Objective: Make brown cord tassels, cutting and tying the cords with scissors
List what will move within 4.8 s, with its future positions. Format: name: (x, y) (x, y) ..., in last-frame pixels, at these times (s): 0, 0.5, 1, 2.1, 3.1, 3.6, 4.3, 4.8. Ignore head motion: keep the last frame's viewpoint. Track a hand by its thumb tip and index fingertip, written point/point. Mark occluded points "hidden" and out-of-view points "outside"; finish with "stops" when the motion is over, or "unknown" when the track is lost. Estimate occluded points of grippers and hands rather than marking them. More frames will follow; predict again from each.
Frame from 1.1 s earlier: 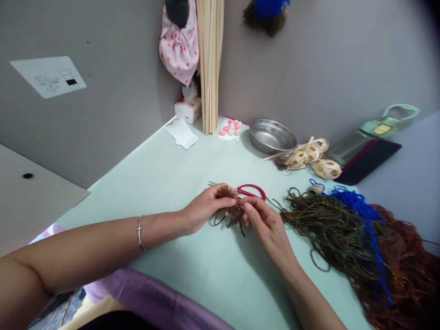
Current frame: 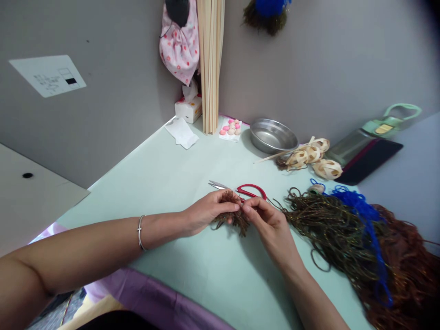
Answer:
right hand: (244, 205)/(244, 213) (240, 208)/(240, 210) (240, 208)/(241, 210) (242, 207)/(242, 208) (242, 207)/(242, 211) (244, 207)/(246, 213) (246, 203)/(249, 204) (252, 197)/(247, 203)

